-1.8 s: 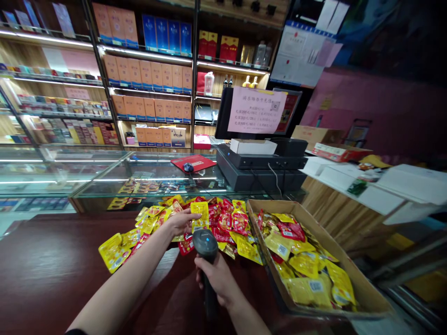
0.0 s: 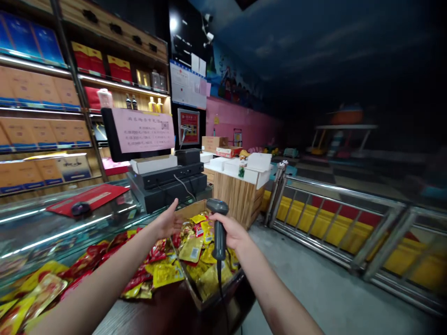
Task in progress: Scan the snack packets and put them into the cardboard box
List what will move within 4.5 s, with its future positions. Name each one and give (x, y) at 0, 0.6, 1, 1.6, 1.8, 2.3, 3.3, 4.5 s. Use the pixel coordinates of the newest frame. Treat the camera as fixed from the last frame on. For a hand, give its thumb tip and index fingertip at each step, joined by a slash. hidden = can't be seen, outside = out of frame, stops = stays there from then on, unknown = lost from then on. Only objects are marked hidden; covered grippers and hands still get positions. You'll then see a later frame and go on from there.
handheld barcode scanner: (219, 223) (110, 277) (88, 295) (105, 293) (107, 298) (99, 326) (112, 305) (193, 218)
red snack packet: (74, 332) (74, 332) (74, 332) (87, 301) (88, 279) (94, 269) (92, 273) (183, 234)
right hand: (209, 218)/(210, 216) (93, 279)/(98, 275) (63, 305)/(72, 290) (84, 304)/(91, 290) (83, 315)/(92, 302) outside (93, 318)/(98, 308) (182, 212)/(186, 215)

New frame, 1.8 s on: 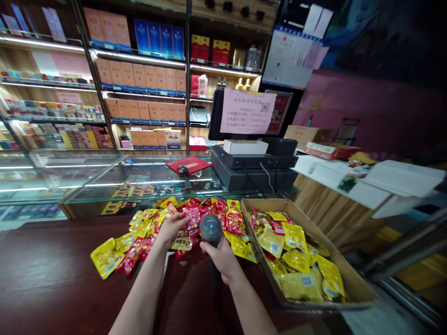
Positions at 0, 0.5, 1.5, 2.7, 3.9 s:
handheld barcode scanner: (212, 241) (205, 255) (213, 247) (295, 216) (195, 234)
red snack packet: (192, 220) (195, 215) (194, 217) (267, 225) (267, 225)
left hand: (191, 219)/(187, 217) (194, 215)/(190, 213) (194, 218)/(190, 216) (248, 180)/(253, 194) (160, 240)/(169, 242)
right hand: (200, 242)/(202, 237) (194, 258)/(198, 260) (203, 248)/(204, 243) (283, 205)/(286, 209) (186, 232)/(186, 230)

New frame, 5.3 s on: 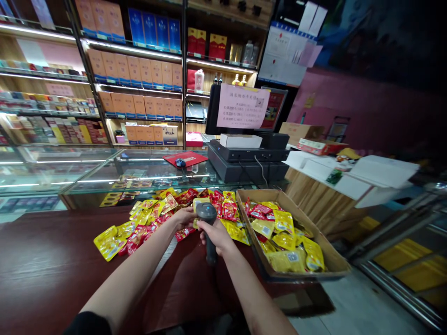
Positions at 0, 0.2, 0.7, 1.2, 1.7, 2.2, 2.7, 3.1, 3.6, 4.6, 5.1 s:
handheld barcode scanner: (208, 226) (208, 226) (217, 223) (291, 203) (288, 210) (209, 226) (203, 232) (205, 228) (206, 228) (225, 224) (313, 197)
pale yellow snack packet: (199, 209) (199, 209) (202, 214) (256, 197) (267, 207) (279, 218) stops
red snack packet: (184, 232) (184, 232) (184, 232) (184, 232) (184, 232) (184, 232) (187, 223) (184, 221) (189, 221) (204, 223) (276, 197)
left hand: (203, 214)/(203, 211) (203, 214)/(203, 210) (205, 215)/(205, 212) (260, 180)/(269, 190) (249, 182)/(250, 191) (179, 207)/(182, 208) (191, 234)/(189, 220) (187, 219)/(186, 218) (189, 215)/(187, 214) (197, 198)/(213, 212) (267, 166)/(278, 185)
right hand: (197, 222)/(199, 227) (197, 222)/(199, 226) (207, 219)/(209, 218) (281, 192)/(280, 191) (280, 199)/(277, 197) (201, 221)/(202, 220) (196, 224)/(196, 224) (194, 221)/(196, 222) (194, 223)/(197, 230) (216, 219)/(217, 216) (302, 189)/(307, 191)

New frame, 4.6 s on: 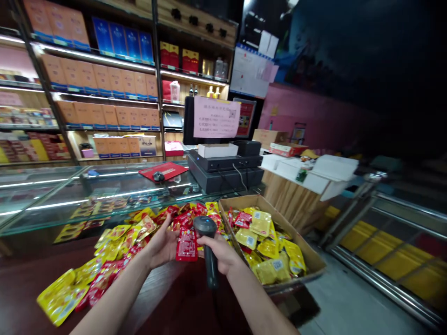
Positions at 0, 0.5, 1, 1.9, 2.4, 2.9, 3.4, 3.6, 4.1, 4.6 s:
handheld barcode scanner: (208, 244) (287, 204) (248, 213) (147, 249) (195, 265) (224, 266) (205, 267) (194, 266) (175, 291) (171, 291)
red snack packet: (186, 245) (255, 205) (254, 207) stops
red snack packet: hidden hidden hidden hidden hidden (172, 272) (181, 257) (178, 254) (166, 227) (167, 229)
yellow snack packet: (59, 297) hidden hidden (49, 295) (143, 282) (153, 292) (135, 306) stops
left hand: (176, 219)/(195, 231) (244, 176)/(256, 193) (209, 185)/(225, 200) (108, 255)/(106, 246) (175, 251)/(166, 240) (157, 253)/(158, 256) (183, 265)/(181, 246) (180, 256)/(182, 246) (168, 233)/(163, 231) (169, 238)/(164, 235)
right hand: (198, 241)/(199, 235) (277, 196)/(281, 198) (238, 206)/(239, 208) (133, 250)/(136, 247) (186, 258)/(187, 254) (215, 259)/(217, 251) (195, 260)/(197, 256) (181, 264)/(181, 256) (157, 291)/(161, 292) (155, 292)/(158, 289)

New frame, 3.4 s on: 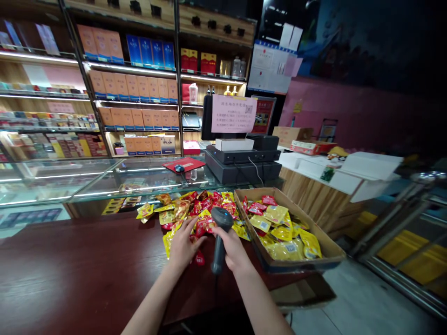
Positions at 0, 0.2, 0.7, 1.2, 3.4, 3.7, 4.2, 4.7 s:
handheld barcode scanner: (221, 234) (212, 230) (196, 248) (193, 249) hidden (212, 250) (204, 248) (200, 246)
red snack packet: (200, 229) (197, 226) (188, 204) (189, 206) (274, 224) stops
red snack packet: (199, 257) (199, 257) (199, 257) (199, 257) (199, 257) (190, 253) (179, 238) hidden
left hand: (202, 234)/(200, 219) (199, 228)/(201, 220) (190, 208)/(185, 207) (190, 213)/(185, 211) (180, 236)/(186, 241) (180, 238)/(185, 245) (182, 234)/(184, 234) unknown
right hand: (213, 226)/(214, 226) (202, 226)/(202, 222) (182, 245)/(185, 248) (181, 247)/(182, 247) unknown

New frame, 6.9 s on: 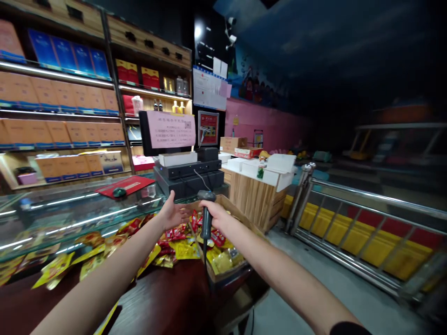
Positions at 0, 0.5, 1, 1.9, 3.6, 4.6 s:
handheld barcode scanner: (207, 212) (137, 265) (110, 301) (141, 287) (209, 219) (156, 275)
yellow snack packet: (94, 313) (94, 313) (94, 313) (125, 242) (194, 212) hidden
left hand: (173, 191)/(190, 204) (75, 250)/(106, 257) (34, 322)/(65, 328) (118, 255)/(113, 253) (177, 195)/(196, 208) (98, 270)/(107, 269)
right hand: (199, 207)/(203, 207) (126, 265)/(128, 263) (96, 308)/(98, 302) (124, 294)/(126, 286) (200, 215)/(201, 213) (146, 276)/(149, 272)

